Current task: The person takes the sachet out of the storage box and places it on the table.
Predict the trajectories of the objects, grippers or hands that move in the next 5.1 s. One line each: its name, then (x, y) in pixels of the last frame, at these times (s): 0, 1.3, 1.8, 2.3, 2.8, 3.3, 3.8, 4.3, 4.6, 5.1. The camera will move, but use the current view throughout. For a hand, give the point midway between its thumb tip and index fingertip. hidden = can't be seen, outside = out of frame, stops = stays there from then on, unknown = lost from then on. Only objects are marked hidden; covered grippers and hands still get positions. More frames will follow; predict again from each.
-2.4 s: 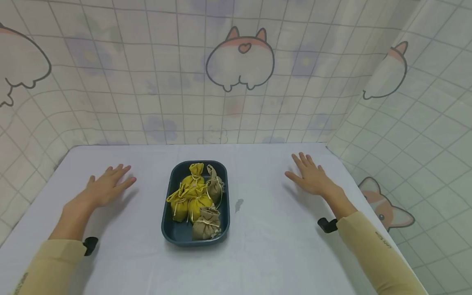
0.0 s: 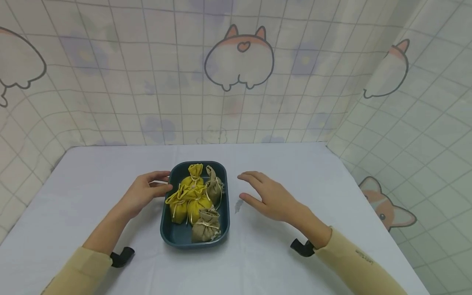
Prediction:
beige drawstring sachet: (206, 227) (206, 227) (206, 227) (204, 230) (204, 231) (206, 228) (216, 213) (237, 193) (248, 184) (257, 172)
right hand: (238, 185) (214, 207) (208, 216) (204, 221) (203, 223) (206, 218) (218, 201) (241, 183) (251, 172) (261, 161)

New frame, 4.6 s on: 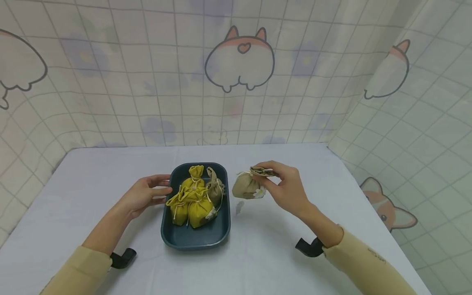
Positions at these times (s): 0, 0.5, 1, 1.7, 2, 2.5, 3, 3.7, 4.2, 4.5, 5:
beige drawstring sachet: (249, 185) (258, 173) (267, 166) (271, 168) stops
right hand: (252, 173) (262, 162) (269, 156) (273, 157) (273, 158) (268, 156) (247, 163) (222, 179) (213, 175) (211, 177) (213, 182)

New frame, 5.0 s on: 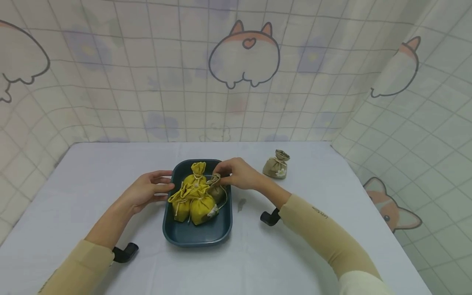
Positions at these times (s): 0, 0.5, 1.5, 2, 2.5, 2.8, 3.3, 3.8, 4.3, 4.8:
beige drawstring sachet: (216, 188) (216, 186) (228, 174) (241, 170) (252, 168) (259, 167) (268, 169) (272, 172) (273, 175) (273, 177)
right hand: (215, 179) (217, 176) (234, 161) (246, 158) (258, 156) (265, 156) (273, 158) (276, 161) stops

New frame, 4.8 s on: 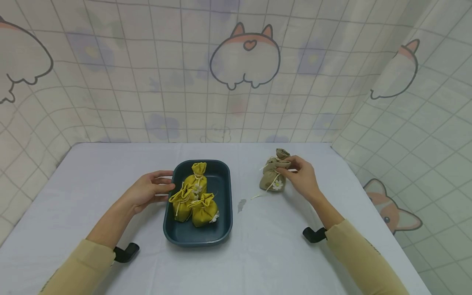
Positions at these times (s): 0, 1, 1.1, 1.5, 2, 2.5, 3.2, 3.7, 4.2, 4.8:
yellow drawstring sachet: (204, 211) (204, 211) (204, 211) (204, 211) (204, 211) (204, 211) (204, 211) (204, 211) (205, 211) (212, 199)
right hand: (277, 166) (270, 157) (266, 159) (250, 170) (232, 183) (217, 193) (206, 202) (204, 204) (206, 202) (215, 190)

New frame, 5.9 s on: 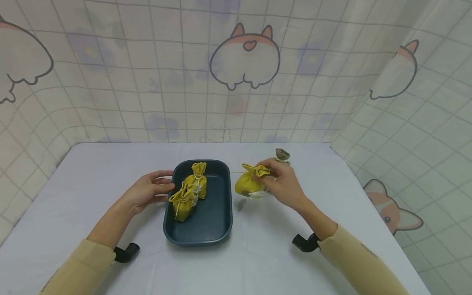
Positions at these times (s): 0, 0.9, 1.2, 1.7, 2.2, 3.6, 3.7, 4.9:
yellow drawstring sachet: (251, 181) (264, 189) stops
right hand: (253, 174) (266, 180) (266, 182) (264, 180) (254, 178) (193, 188) (192, 188) (187, 197)

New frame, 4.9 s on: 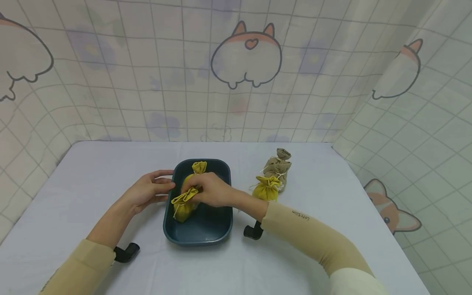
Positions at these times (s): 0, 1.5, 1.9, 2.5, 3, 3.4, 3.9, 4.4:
yellow drawstring sachet: (185, 205) (203, 190) (220, 186) (248, 182) (263, 181) (273, 177) (284, 176) (290, 176)
right hand: (187, 196) (206, 175) (224, 170) (250, 168) (265, 167) (278, 162) (290, 163) (296, 162)

